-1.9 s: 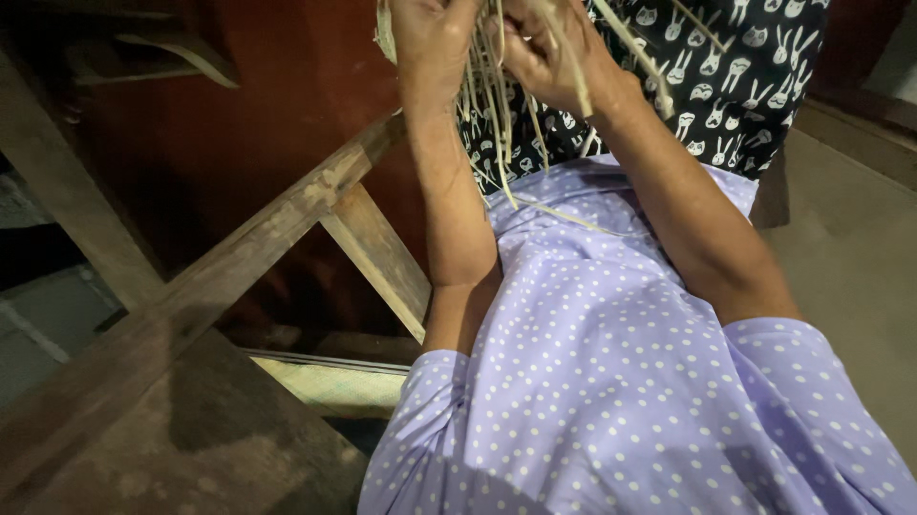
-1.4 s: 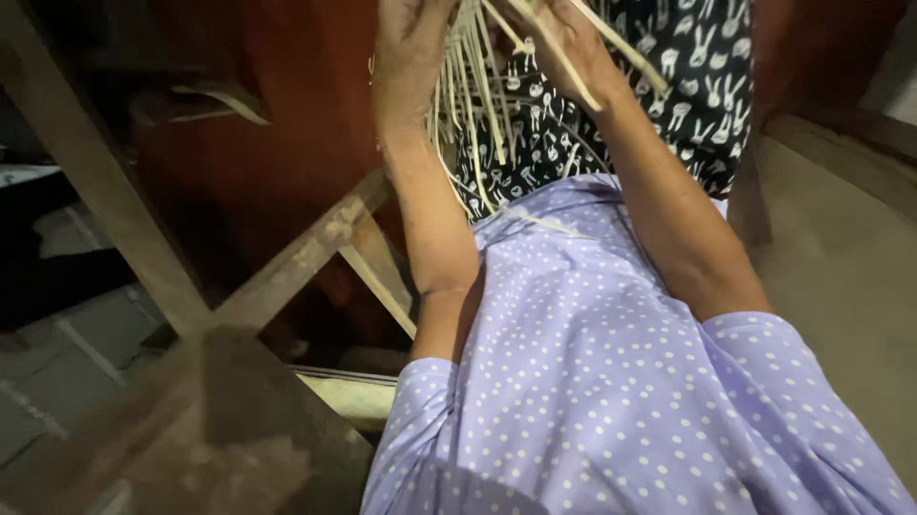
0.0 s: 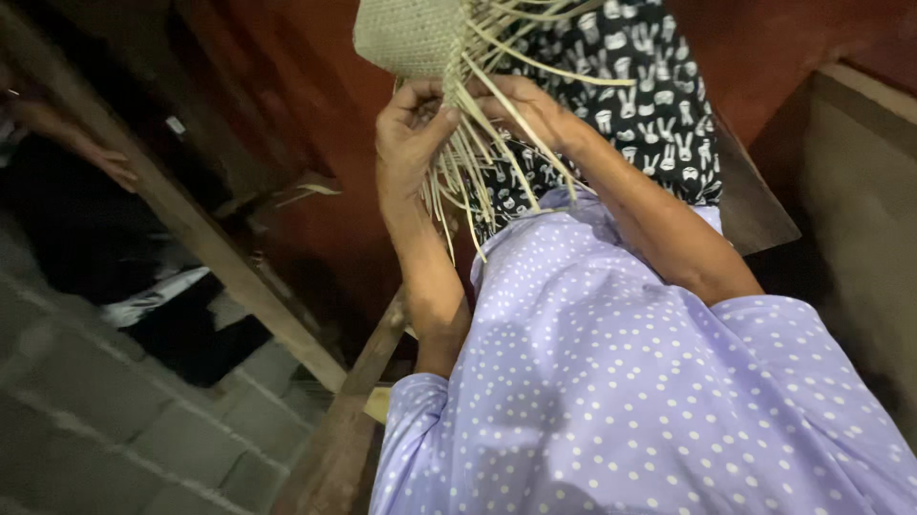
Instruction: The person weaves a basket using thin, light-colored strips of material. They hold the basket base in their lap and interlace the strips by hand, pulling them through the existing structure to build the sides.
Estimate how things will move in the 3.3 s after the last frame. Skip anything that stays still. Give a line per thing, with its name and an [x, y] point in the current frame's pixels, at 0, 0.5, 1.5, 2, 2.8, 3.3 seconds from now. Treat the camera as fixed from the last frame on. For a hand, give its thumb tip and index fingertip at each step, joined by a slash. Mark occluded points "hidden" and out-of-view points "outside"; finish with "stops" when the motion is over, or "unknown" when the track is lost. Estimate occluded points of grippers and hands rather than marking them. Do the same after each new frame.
partly woven straw hat with loose strips: [437, 40] [442, 68] [452, 81] [464, 94] [470, 79] [455, 79]
left hand: [458, 111]/[448, 91] [476, 88]/[474, 77] [438, 59]/[438, 59] [510, 127]/[530, 119] [497, 114]/[497, 104] [495, 99]/[492, 94]
right hand: [474, 107]/[455, 108] [476, 113]/[468, 106] [488, 57]/[489, 72] [528, 153]/[565, 153] [507, 134]/[514, 130] [502, 129]/[503, 134]

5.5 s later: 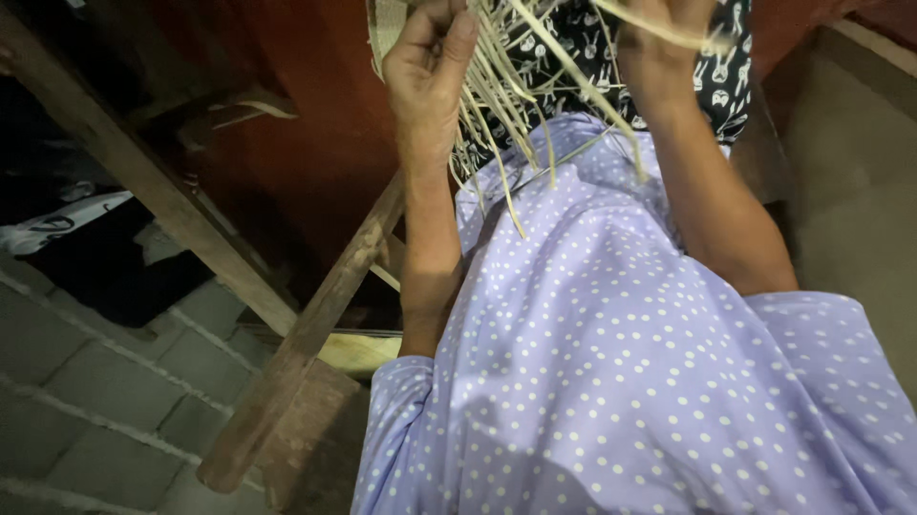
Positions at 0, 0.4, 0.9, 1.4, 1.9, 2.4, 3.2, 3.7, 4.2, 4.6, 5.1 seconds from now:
partly woven straw hat with loose strips: [480, 21] [475, 40] [458, 31] [407, 42] [465, 43] [404, 44] [396, 38] [395, 43] [396, 44] [398, 45] [390, 45]
left hand: [471, 24]/[472, 14] [432, 25]/[482, 23] [473, 25]/[496, 27] [498, 18]/[493, 9] [452, 9]/[476, 40] [483, 16]/[499, 25] [478, 9]/[478, 9] [492, 13]/[482, 17] [484, 19]/[481, 24] [463, 22]/[483, 33] [474, 15]/[467, 10]

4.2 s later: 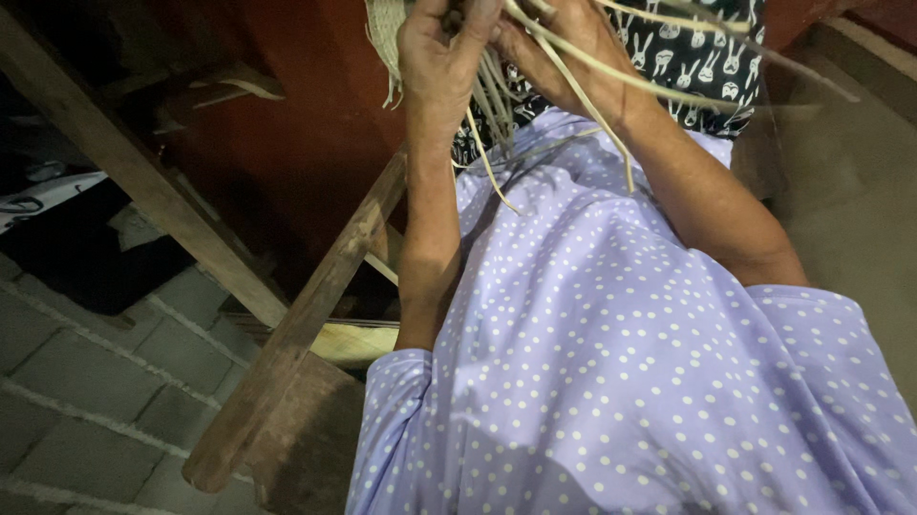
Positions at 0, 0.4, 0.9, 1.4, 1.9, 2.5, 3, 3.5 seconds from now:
partly woven straw hat with loose strips: [398, 23] [400, 24] [392, 24] [468, 28] [475, 30] [473, 29] [461, 29] [461, 24]
left hand: [493, 1]/[489, 5] [472, 2]/[491, 15] outside outside [473, 6]/[465, 20] [482, 27]/[478, 20] outside/[453, 11] outside/[473, 2]
right hand: [493, 30]/[498, 14] [492, 46]/[502, 43] [488, 37]/[486, 29] [494, 39]/[483, 31] [507, 13]/[496, 32] unknown

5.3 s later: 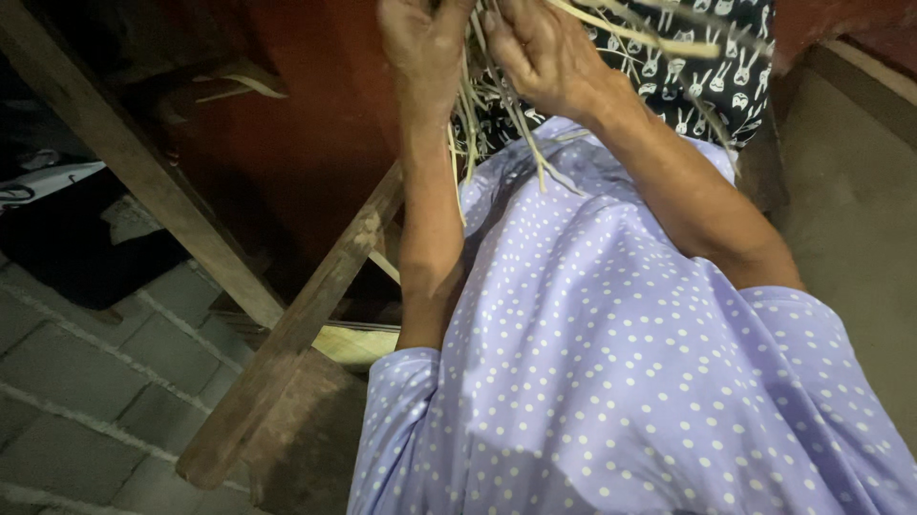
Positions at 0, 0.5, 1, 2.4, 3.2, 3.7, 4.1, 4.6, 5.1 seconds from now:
partly woven straw hat with loose strips: [470, 29] [473, 31] [478, 29] outside outside outside outside outside outside
right hand: [492, 21]/[503, 32] [511, 15]/[519, 38] [488, 43]/[480, 25] [589, 12]/[574, 5] [542, 18]/outside [561, 60]/outside [525, 32]/[527, 15] [509, 24]/[506, 13] [539, 7]/[532, 4]

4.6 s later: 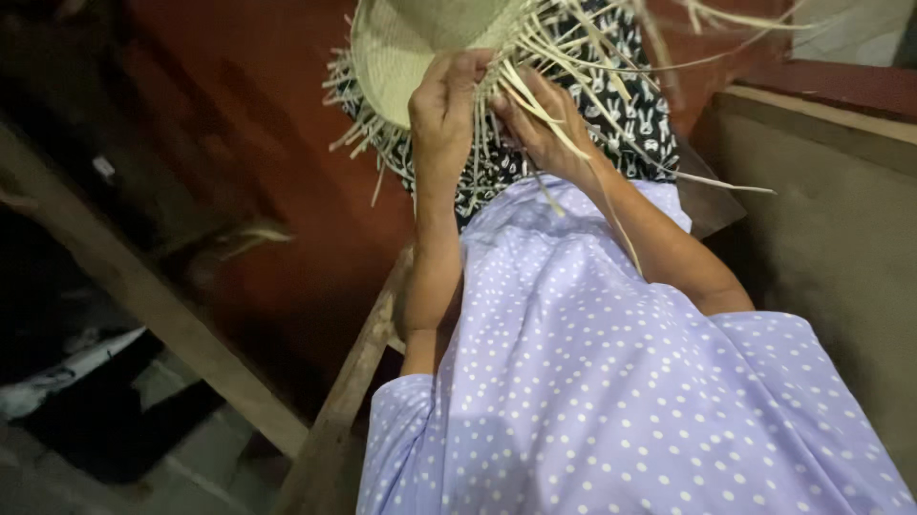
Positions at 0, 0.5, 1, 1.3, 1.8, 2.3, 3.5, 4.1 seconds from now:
partly woven straw hat with loose strips: [444, 31] [449, 38] [444, 49] [442, 45] [436, 56] [417, 71] [414, 83] [410, 91]
left hand: [462, 65]/[490, 60] [509, 67]/[506, 57] [478, 57]/[499, 54] [499, 65]/[505, 57] [504, 69]/[501, 59] [486, 50]/[510, 53] [498, 50]/[492, 85] [499, 68]/[498, 79]
right hand: [495, 100]/[494, 93] [516, 86]/[512, 85] [502, 98]/[505, 91] [509, 94]/[508, 69] [509, 104]/[501, 94] [523, 88]/[512, 79] [542, 81]/[522, 62] [532, 85]/[527, 86]

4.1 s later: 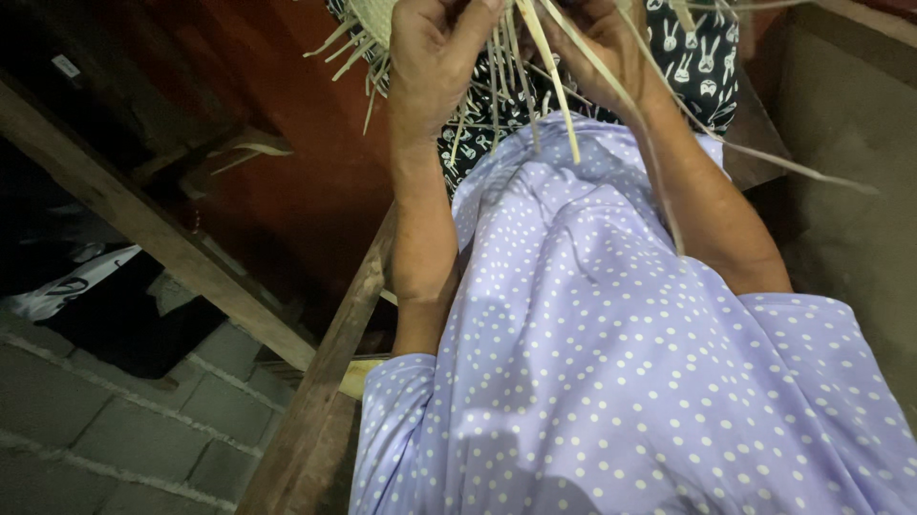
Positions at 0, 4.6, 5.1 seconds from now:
partly woven straw hat with loose strips: [381, 17] [382, 39] [378, 38]
right hand: [536, 15]/[528, 14] [514, 38]/[509, 42] [509, 51]/[498, 45]

